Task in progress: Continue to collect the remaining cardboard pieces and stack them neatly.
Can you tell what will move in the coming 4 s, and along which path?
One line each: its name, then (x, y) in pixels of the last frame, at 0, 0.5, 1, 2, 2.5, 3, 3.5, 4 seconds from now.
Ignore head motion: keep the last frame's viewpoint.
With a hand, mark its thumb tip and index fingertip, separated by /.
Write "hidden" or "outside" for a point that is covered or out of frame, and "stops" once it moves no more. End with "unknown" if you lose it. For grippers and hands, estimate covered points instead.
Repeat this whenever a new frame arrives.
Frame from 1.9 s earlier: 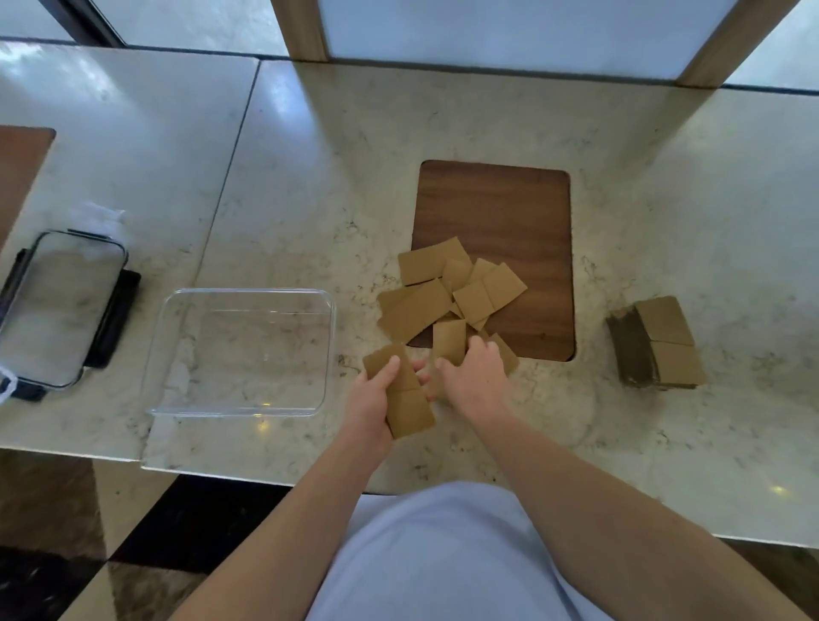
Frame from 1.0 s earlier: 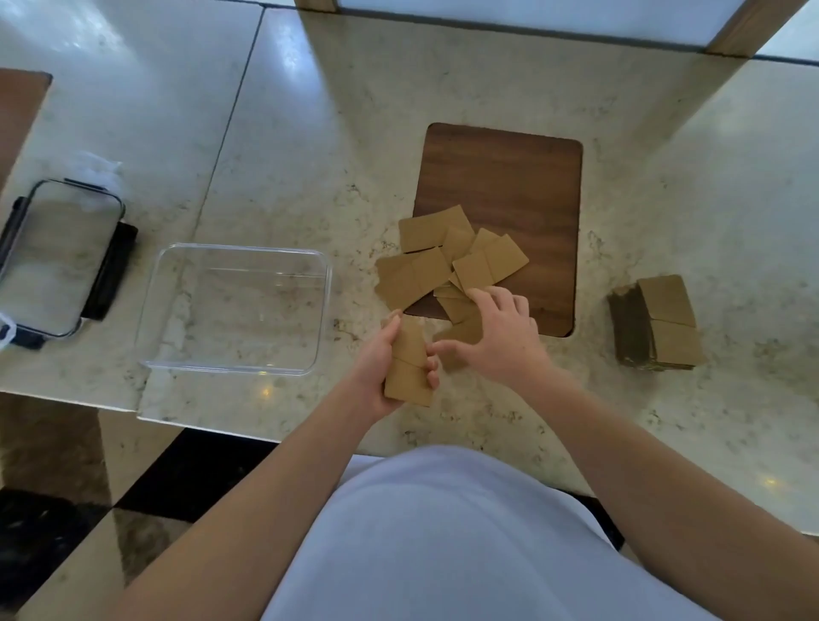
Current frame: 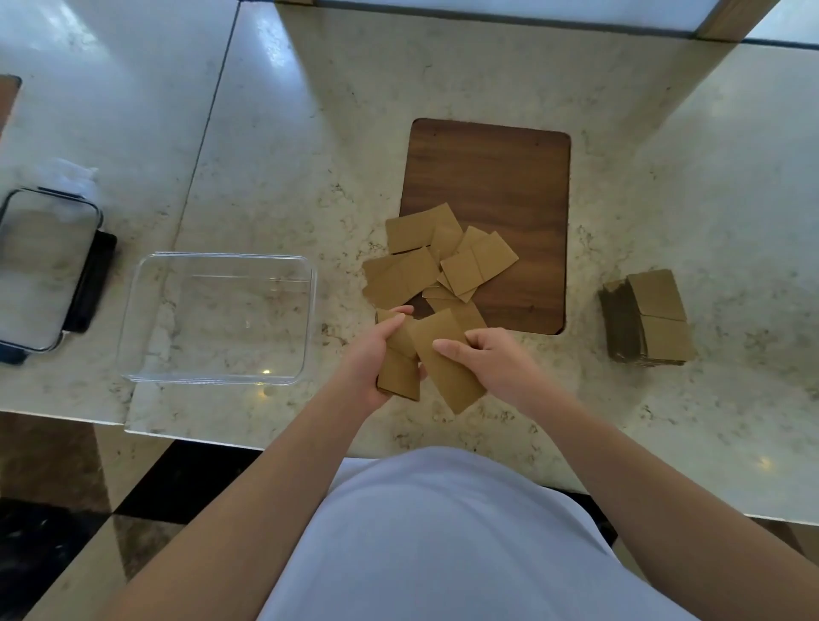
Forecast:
gathered stack of cardboard pieces: (398, 359) (412, 341) (414, 315) (412, 312) (405, 322) (409, 332) (370, 350) (378, 325)
brown cardboard piece: (447, 360) (417, 345) hidden hidden hidden hidden hidden hidden
brown cardboard piece: (480, 262) (480, 262) (472, 264) (412, 303) hidden hidden hidden hidden
brown cardboard piece: (472, 237) (472, 237) (472, 237) (463, 262) (473, 256) (411, 325) hidden hidden
brown cardboard piece: (402, 279) (402, 279) (402, 279) (402, 279) (402, 279) (402, 279) (402, 298) (391, 328)
brown cardboard piece: (377, 265) (377, 265) (377, 265) (377, 265) (377, 265) (377, 265) (377, 265) (394, 265)
left hand: (402, 319)/(416, 312) (435, 311)/(425, 292) (418, 276)/(428, 272) (435, 296)/(443, 278) (421, 299)/(420, 278) (412, 276)/(441, 286) (368, 306)/(381, 307) (394, 313)/(376, 276)
right hand: (436, 338)/(445, 365) (417, 330)/(414, 345) (472, 289)/(487, 246) (454, 275)/(491, 234) (469, 258)/(481, 246) (405, 306)/(423, 283) (399, 294)/(418, 279) (411, 272)/(421, 282)

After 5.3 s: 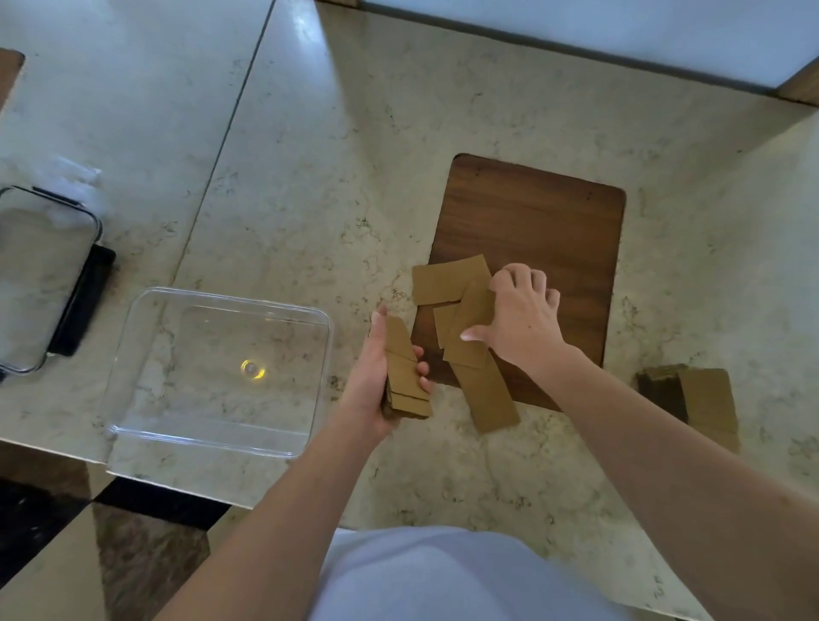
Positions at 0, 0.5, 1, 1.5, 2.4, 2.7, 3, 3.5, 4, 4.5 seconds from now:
gathered stack of cardboard pieces: (403, 370) (413, 391) (435, 414) (432, 430) (425, 386) (417, 386) (418, 391) (429, 415) (404, 384) (420, 424)
brown cardboard piece: (472, 323) (491, 343) (503, 396) (438, 431) hidden hidden hidden hidden hidden hidden
brown cardboard piece: (486, 393) (486, 393) (486, 393) (486, 393) (428, 378) hidden hidden hidden hidden hidden
brown cardboard piece: (447, 325) (447, 325) (447, 325) (447, 325) (461, 325) (455, 330) (476, 335) (439, 400) (407, 379) hidden
brown cardboard piece: (450, 279) (450, 279) (450, 279) (450, 279) (450, 279) (450, 279) (450, 279) (450, 279) (450, 288) (480, 445)
left hand: (390, 310)/(415, 327) (413, 336)/(424, 342) (450, 359)/(448, 354) (459, 392)/(445, 360) (439, 366)/(425, 328) (425, 342)/(426, 336) (420, 344)/(432, 335) (442, 350)/(488, 376) (397, 326)/(410, 337) (429, 359)/(460, 380)
right hand: (459, 333)/(494, 287) (488, 331)/(490, 345) (513, 377)/(516, 376) (479, 359)/(500, 350) (459, 349)/(464, 326) (459, 351)/(474, 312) (481, 317)/(473, 331) (435, 413)/(445, 372) (451, 312)/(464, 273) (487, 462)/(472, 454)

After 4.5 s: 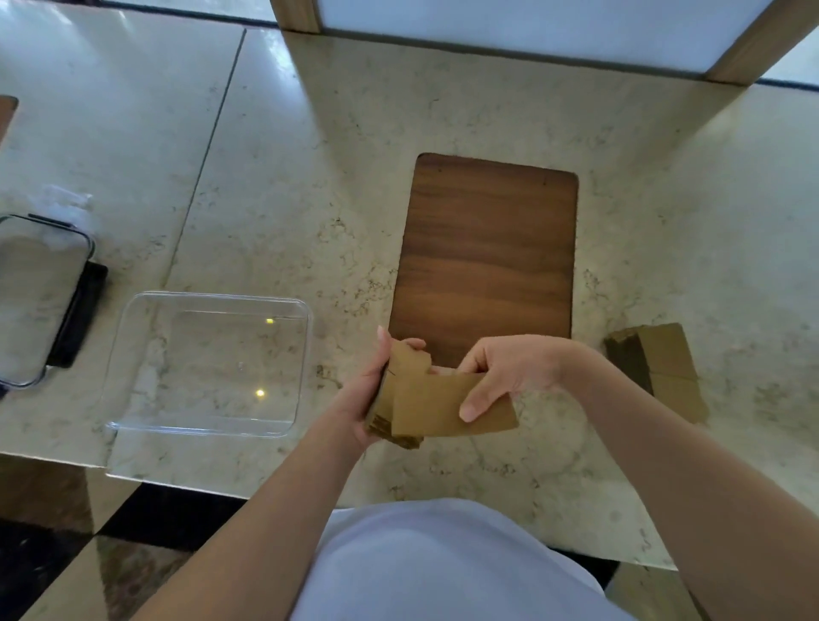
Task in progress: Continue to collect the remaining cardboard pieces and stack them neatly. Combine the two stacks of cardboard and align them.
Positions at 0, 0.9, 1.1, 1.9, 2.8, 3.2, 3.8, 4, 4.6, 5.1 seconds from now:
gathered stack of cardboard pieces: (397, 392) (518, 417) (547, 407) (685, 364) (671, 362) (679, 365) (651, 382) (602, 407) (493, 430) (489, 427)
thick stack of cardboard pieces: (658, 366) (658, 366) (658, 366) (658, 366) (658, 366) (665, 380) (655, 363) (612, 375) (493, 394) (489, 392)
brown cardboard piece: (452, 403) (522, 413) hidden hidden hidden hidden hidden hidden hidden hidden
left hand: (399, 328)/(433, 351) (520, 344)/(546, 360) (554, 331)/(571, 355) (700, 359)/(665, 349) (670, 324)/(599, 336) (732, 343)/(645, 311) (632, 395)/(628, 335) (593, 433)/(573, 344) (486, 459)/(447, 360) (484, 447)/(451, 363)
right hand: (457, 415)/(444, 412) (500, 421)/(505, 332) (513, 460)/(539, 349) (699, 385)/(686, 377) (711, 372)/(710, 361) (710, 388)/(650, 399) (645, 415)/(672, 396) (598, 445)/(646, 385) (500, 464)/(538, 361) (492, 448)/(531, 368)

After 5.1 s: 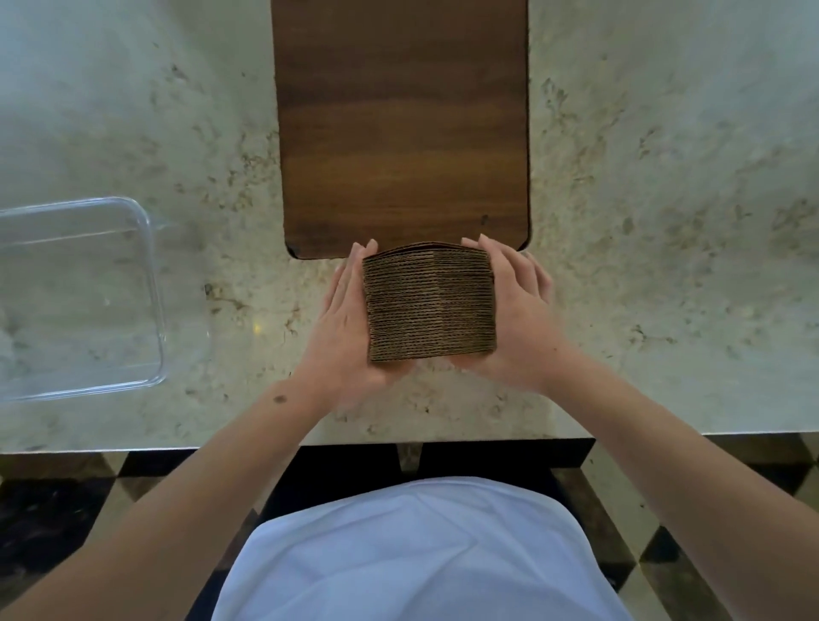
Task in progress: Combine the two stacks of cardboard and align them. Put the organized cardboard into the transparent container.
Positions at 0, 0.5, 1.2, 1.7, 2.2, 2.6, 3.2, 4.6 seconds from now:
gathered stack of cardboard pieces: (430, 323) (441, 319) (435, 323) (431, 319) (360, 284) (137, 283) outside outside
thick stack of cardboard pieces: (429, 279) (444, 279) (435, 286) (430, 283) (364, 289) (155, 287) outside outside
left hand: (428, 347)/(374, 250) (419, 347)/(417, 244) (424, 350)/(407, 248) (411, 344)/(403, 255) (337, 282)/(295, 196) (114, 295)/(94, 237) outside outside
right hand: (435, 347)/(476, 237) (437, 344)/(472, 249) (430, 351)/(449, 248) (439, 343)/(443, 257) (378, 325)/(408, 244) (98, 340)/(229, 255) outside outside/(2, 308)

